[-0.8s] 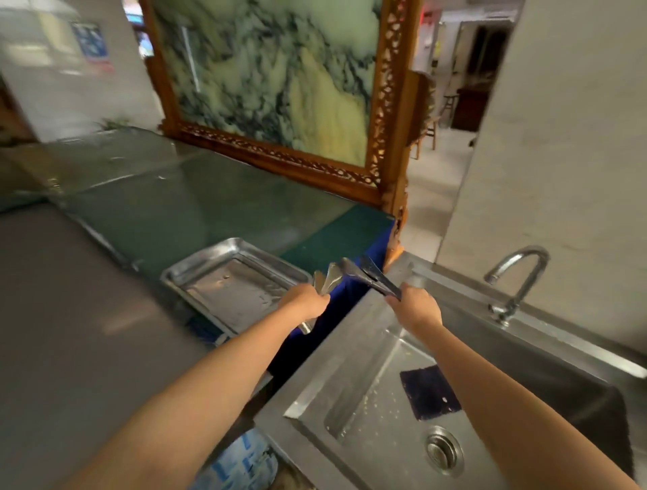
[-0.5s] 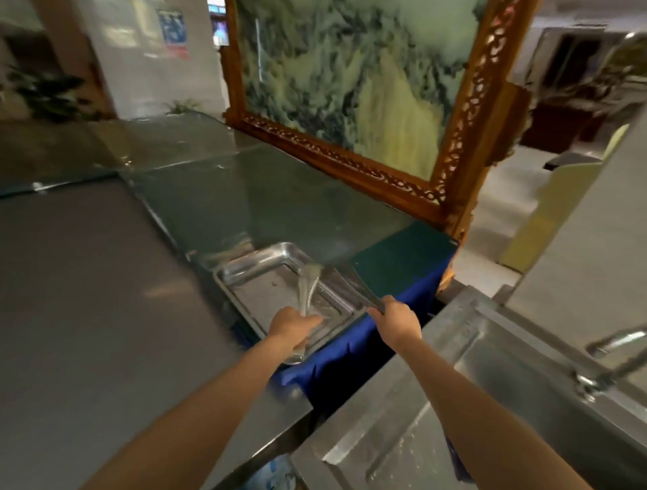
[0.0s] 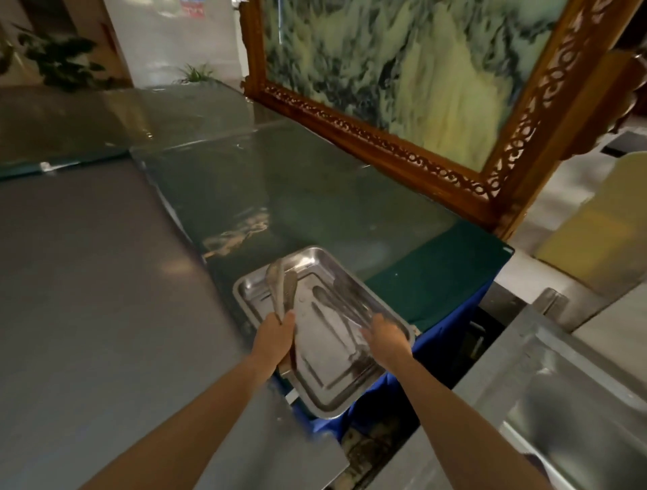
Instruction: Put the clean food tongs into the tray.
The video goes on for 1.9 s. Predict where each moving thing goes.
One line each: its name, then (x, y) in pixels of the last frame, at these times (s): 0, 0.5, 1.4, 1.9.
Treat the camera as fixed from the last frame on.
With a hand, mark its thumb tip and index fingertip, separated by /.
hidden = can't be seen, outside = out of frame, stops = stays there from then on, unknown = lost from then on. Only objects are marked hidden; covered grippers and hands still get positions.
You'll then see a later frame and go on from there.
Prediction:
steel tongs with broad tips: (283, 309) (294, 295) (306, 314) (304, 345)
left hand: (288, 310)/(287, 322) (297, 296)/(302, 310) (319, 321)/(323, 328) (294, 341)/(300, 329)
right hand: (365, 327)/(377, 319) (364, 329)/(371, 319) (315, 330)/(316, 335) (323, 367)/(329, 349)

